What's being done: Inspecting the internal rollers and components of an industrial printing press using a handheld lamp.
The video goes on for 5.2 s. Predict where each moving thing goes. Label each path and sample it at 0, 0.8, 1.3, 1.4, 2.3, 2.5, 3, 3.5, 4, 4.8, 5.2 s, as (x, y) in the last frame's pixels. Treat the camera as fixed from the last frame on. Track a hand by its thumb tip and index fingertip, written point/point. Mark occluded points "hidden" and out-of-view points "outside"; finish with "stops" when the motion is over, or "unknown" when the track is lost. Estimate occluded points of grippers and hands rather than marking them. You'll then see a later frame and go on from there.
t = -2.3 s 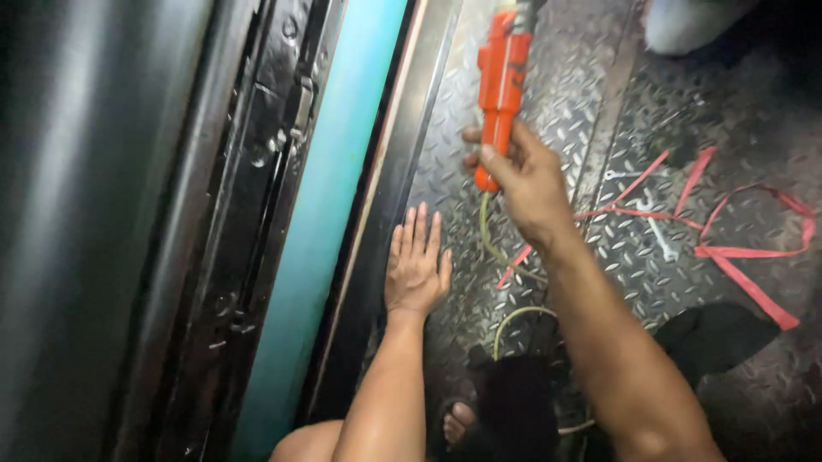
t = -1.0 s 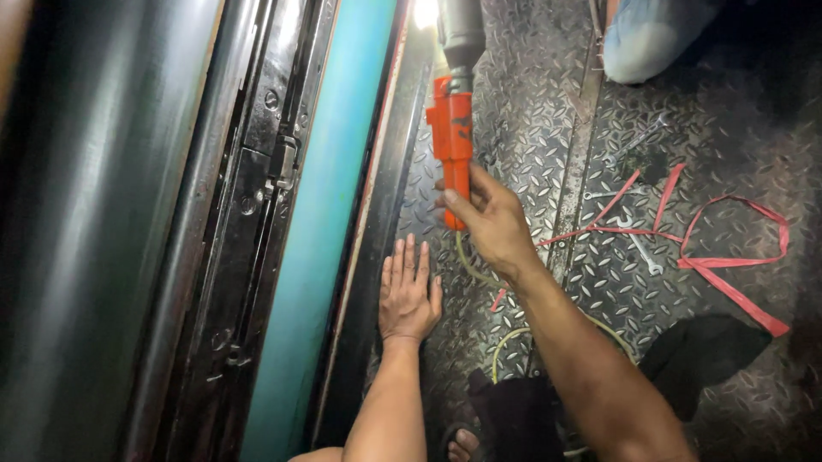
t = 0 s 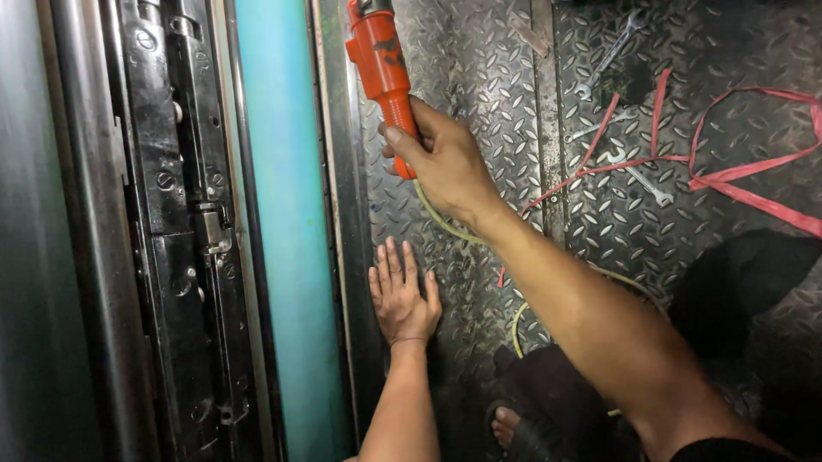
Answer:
orange corded handheld work lamp: (380, 59) (380, 74) (380, 77) (379, 77) (380, 80) (379, 81) (376, 83) stops
right hand: (393, 132)/(395, 100) (394, 146)/(397, 111) (396, 150)/(397, 113) (395, 150)/(398, 113) (395, 152)/(398, 114) (394, 152)/(398, 114) (395, 156)/(396, 117) stops

